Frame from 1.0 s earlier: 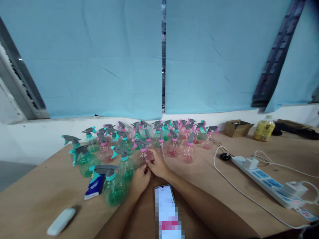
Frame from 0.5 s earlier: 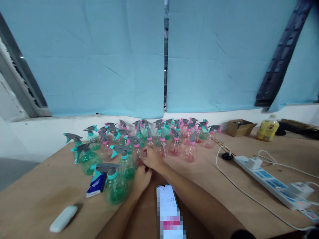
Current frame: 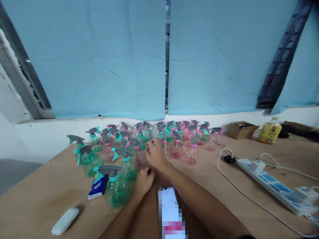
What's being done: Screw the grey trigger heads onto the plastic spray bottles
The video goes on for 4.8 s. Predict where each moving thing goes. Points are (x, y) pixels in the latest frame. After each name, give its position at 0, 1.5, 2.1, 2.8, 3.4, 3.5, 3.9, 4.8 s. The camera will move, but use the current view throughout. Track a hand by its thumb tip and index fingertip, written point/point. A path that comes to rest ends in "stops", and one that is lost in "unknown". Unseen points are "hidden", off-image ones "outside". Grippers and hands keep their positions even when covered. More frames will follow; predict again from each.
pink spray bottle with grey trigger: (152, 145) (165, 163) (166, 166) (168, 165) (170, 164) (170, 165) (170, 164) (163, 158)
right hand: (148, 150)/(147, 146) (160, 152)/(158, 144) (163, 159)/(157, 158) (164, 158)/(158, 156) (166, 157)/(159, 154) (166, 157)/(159, 154) (165, 155)/(159, 152) (161, 157)/(162, 146)

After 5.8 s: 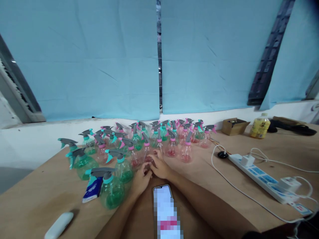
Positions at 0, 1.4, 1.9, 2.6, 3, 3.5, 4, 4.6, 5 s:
pink spray bottle with grey trigger: (159, 144) (159, 146) (163, 153) (161, 164) (161, 165) (161, 165) (163, 165) (162, 164) (161, 161)
left hand: (151, 170)/(152, 164) (152, 170)/(153, 168) (151, 170)/(152, 169) (151, 169)/(152, 170) (152, 170)/(153, 171) (151, 170)/(153, 172) stops
right hand: (152, 164)/(147, 157) (158, 147)/(156, 142) (156, 147)/(162, 139) (155, 158)/(150, 157) (156, 157)/(151, 157) (157, 158)/(152, 157) (158, 158)/(153, 157) (158, 158)/(152, 157) (156, 153)/(153, 152)

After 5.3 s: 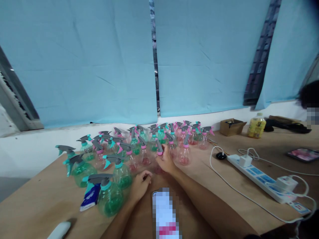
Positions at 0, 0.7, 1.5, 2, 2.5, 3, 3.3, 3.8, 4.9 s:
pink spray bottle with grey trigger: (160, 157) (157, 155) (158, 152) (162, 146) stops
pink spray bottle with grey trigger: (171, 147) (171, 147) (171, 147) (171, 145) (171, 148) (168, 156) (163, 159) (160, 164) (162, 168)
right hand: (157, 155)/(159, 145) (157, 156)/(158, 148) (157, 157)/(161, 146) (162, 150)/(163, 141) (167, 144)/(165, 137) (168, 144)/(165, 142) (162, 147)/(160, 139) (155, 156)/(152, 150) (157, 159)/(152, 158)

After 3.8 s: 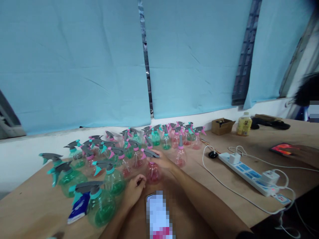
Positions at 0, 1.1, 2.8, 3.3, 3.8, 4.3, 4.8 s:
small white earbud: hidden hidden hidden hidden (194, 175) (175, 185) (177, 187)
right hand: (148, 159)/(145, 154) (151, 163)/(145, 162) unknown

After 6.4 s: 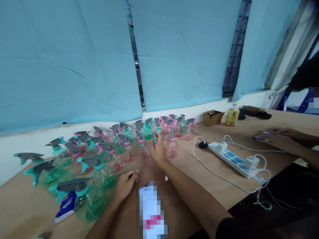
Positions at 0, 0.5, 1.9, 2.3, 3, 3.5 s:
pink spray bottle with grey trigger: (157, 146) (156, 143) (156, 137) stops
pink spray bottle with grey trigger: (172, 145) (172, 145) (165, 159) (157, 161) stops
right hand: (153, 141)/(155, 133) (152, 140)/(157, 130) (158, 150)/(155, 149) (152, 152)/(150, 151) (152, 153)/(147, 150) (152, 153)/(150, 152)

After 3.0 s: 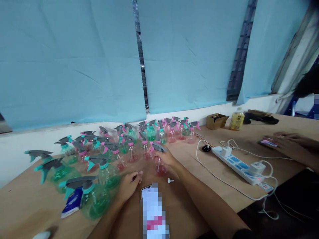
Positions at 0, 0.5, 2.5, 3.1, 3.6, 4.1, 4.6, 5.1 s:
pink spray bottle with grey trigger: (161, 162) (160, 162) (173, 149) stops
green spray bottle with grey trigger: (95, 199) (95, 199) (95, 199) hidden hidden (133, 173) (150, 163) (151, 164)
right hand: (156, 154)/(151, 152) (155, 154)/(154, 153) (173, 147)/(174, 143) (174, 148)/(175, 142) (179, 144)/(184, 134) (165, 161)/(160, 156) (148, 158)/(146, 153) (145, 154)/(142, 150)

